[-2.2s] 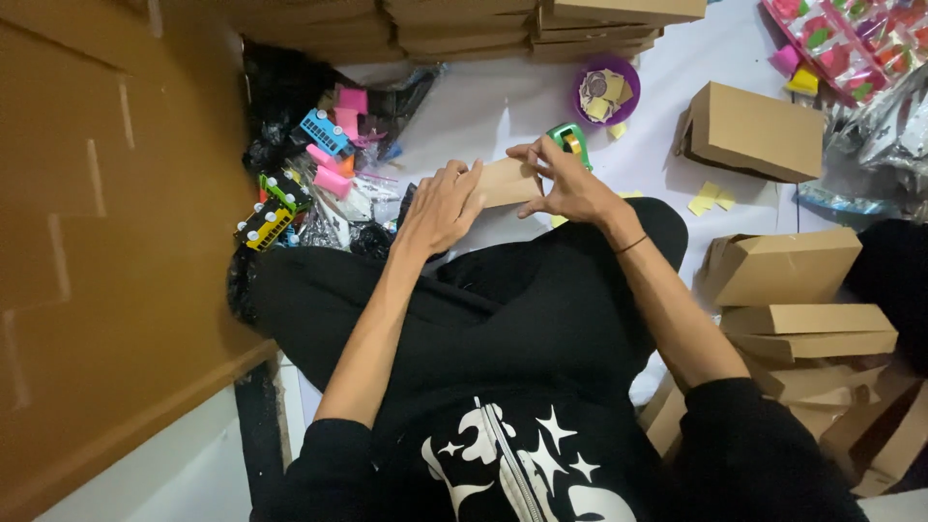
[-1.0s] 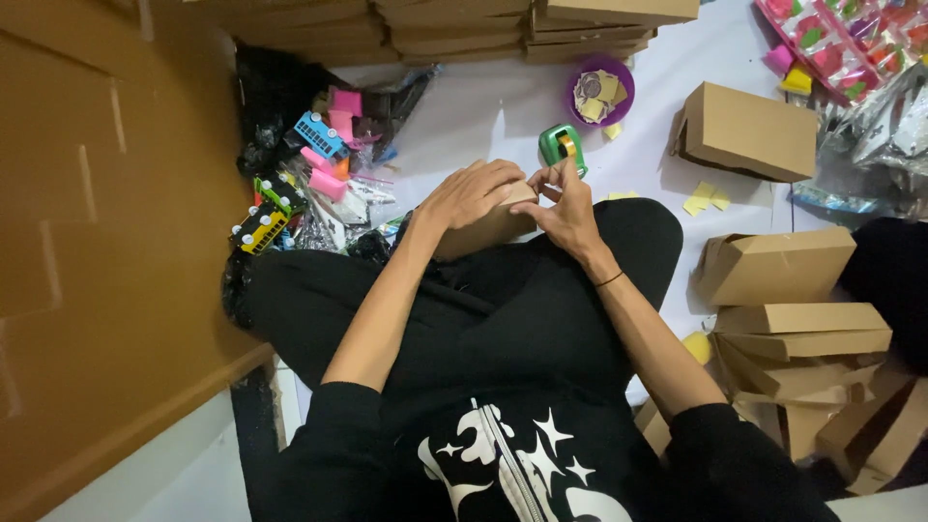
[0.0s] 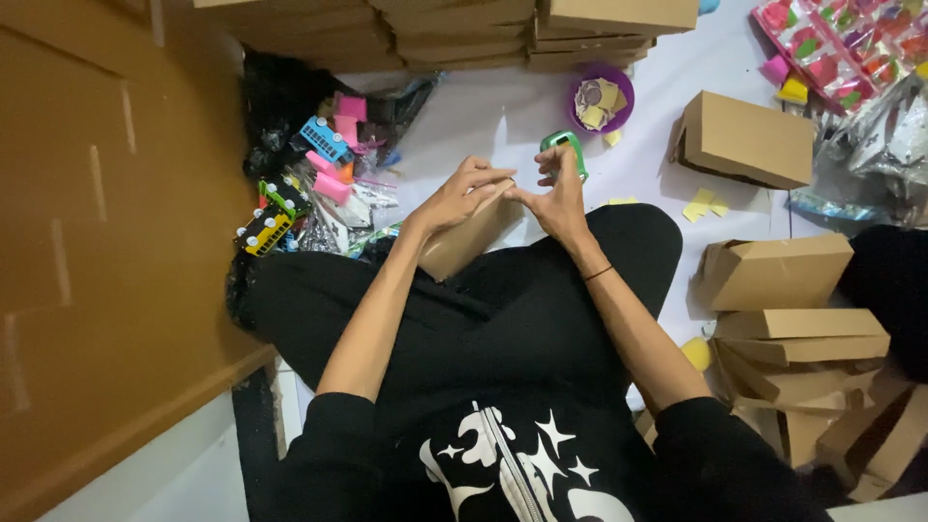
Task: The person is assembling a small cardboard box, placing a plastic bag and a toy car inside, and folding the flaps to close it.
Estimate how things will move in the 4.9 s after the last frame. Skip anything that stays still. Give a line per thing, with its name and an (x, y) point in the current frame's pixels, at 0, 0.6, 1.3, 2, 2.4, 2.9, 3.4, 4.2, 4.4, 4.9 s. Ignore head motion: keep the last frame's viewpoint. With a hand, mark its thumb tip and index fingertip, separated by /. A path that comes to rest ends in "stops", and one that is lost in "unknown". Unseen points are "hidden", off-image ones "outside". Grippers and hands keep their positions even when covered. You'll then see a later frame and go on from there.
small brown cardboard box: (471, 232) (443, 179) (456, 165) (477, 149) (475, 150) (475, 149) (475, 148) (475, 151) (467, 141) (467, 143)
left hand: (494, 189)/(512, 174) (404, 166)/(390, 158) (416, 148)/(419, 116) (469, 172)/(474, 158) (466, 170)/(474, 159) (458, 173)/(477, 160) (461, 174)/(479, 155) (461, 176)/(477, 155) (462, 166)/(469, 142) (467, 170)/(471, 148)
right hand: (502, 194)/(544, 159) (443, 244)/(468, 199) (488, 173)/(501, 160) (490, 163)/(489, 160) (479, 169)/(477, 173) (479, 163)/(478, 171) (480, 165)/(477, 171) (475, 169)/(477, 181) (487, 177)/(489, 188) (493, 173)/(489, 175)

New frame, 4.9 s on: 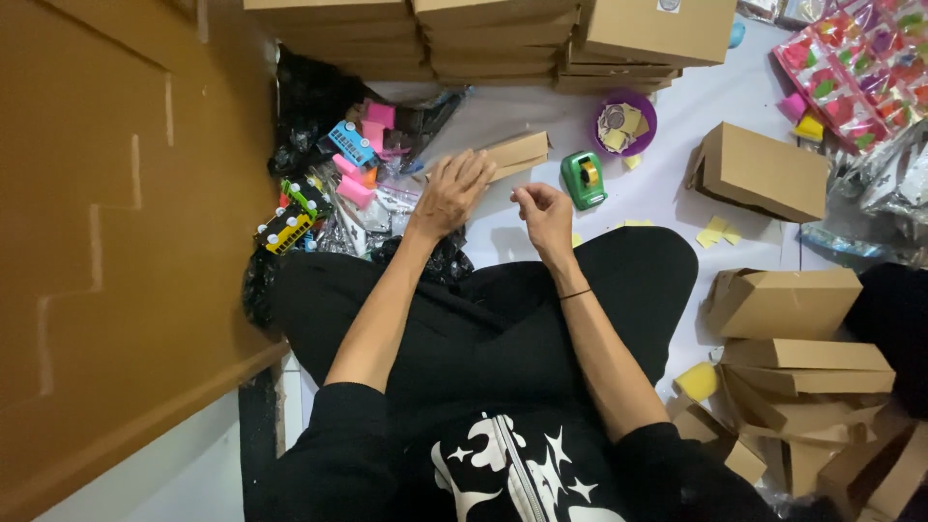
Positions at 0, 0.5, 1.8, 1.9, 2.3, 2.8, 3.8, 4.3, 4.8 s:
small brown cardboard box: (492, 160) (494, 161) (491, 161) (491, 160) (492, 163) (492, 169) (491, 185) stops
left hand: (490, 185)/(496, 164) (482, 189)/(496, 173) (484, 188)/(495, 167) (482, 188)/(496, 167) (486, 192)/(499, 173) (488, 201)/(506, 183) (470, 227)/(443, 197) (460, 226)/(436, 192) (451, 220)/(426, 194)
right hand: (516, 189)/(511, 191) (501, 181)/(499, 186) (497, 176)/(529, 173) (495, 175)/(530, 173) (498, 180)/(526, 175) (551, 153)/(576, 149) (531, 205)/(541, 183) (619, 125)/(618, 120) (628, 115)/(632, 113)

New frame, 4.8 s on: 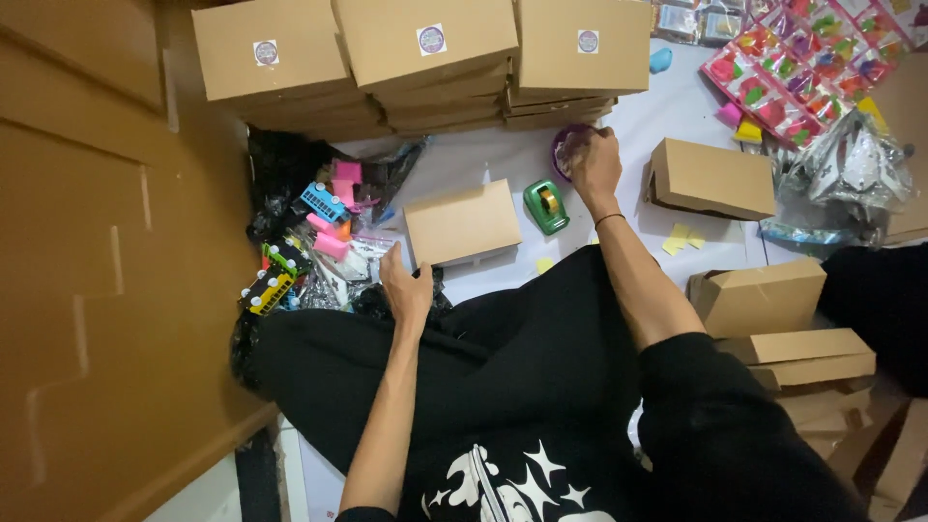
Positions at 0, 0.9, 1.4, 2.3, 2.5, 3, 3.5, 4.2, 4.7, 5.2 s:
small round-logo sticker: hidden (476, 257) (471, 260) (477, 268) (479, 273) (481, 289) (480, 287) (483, 289) (485, 296) (490, 296)
left hand: (422, 264)/(396, 242) (475, 250)/(474, 242) (466, 253)/(462, 241) (473, 269)/(476, 259) (476, 272)/(479, 264) (478, 287)/(480, 287) (478, 290)/(478, 288) (480, 295)/(482, 293) (479, 305)/(481, 301) (469, 306)/(484, 291)
right hand: (574, 146)/(578, 143) (480, 255)/(484, 242) (474, 263)/(477, 251) (477, 264)/(477, 262) (477, 270)/(480, 268) (477, 290)/(485, 291) (480, 290)/(486, 290) (479, 298)/(495, 304) (484, 295)/(491, 297) (487, 288)/(494, 303)

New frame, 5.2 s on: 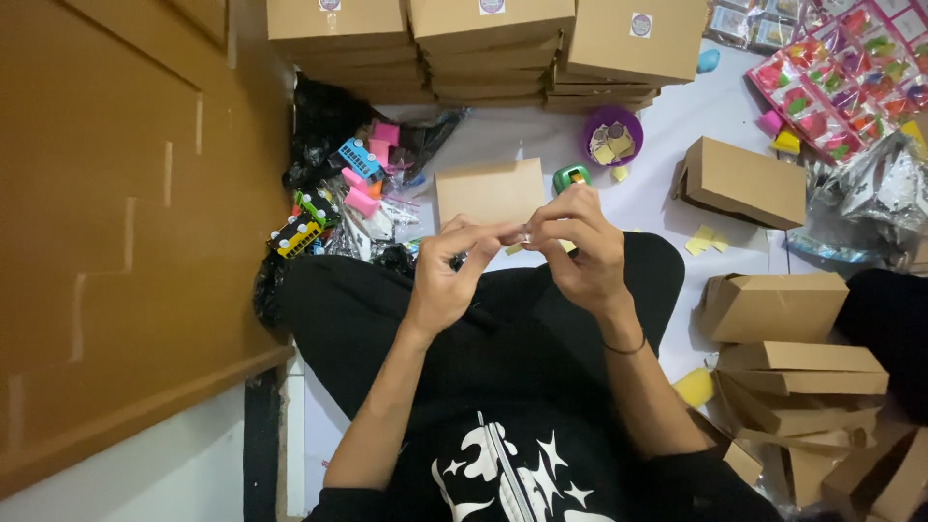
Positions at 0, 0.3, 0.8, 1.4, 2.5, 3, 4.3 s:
small round-logo sticker: (525, 233) (528, 229) (518, 211) hidden hidden hidden (498, 212)
left hand: (505, 238)/(520, 228) (526, 239)/(527, 227) (504, 201)/(507, 207) (490, 211)/(503, 192) (500, 201)/(495, 198) (503, 205)/(498, 202) (486, 193)/(482, 185)
right hand: (522, 228)/(527, 242) (522, 229)/(529, 232) (542, 212)/(548, 223) (504, 200)/(512, 204) (498, 212)/(501, 216) (497, 212)/(502, 216) (502, 216)/(519, 220)

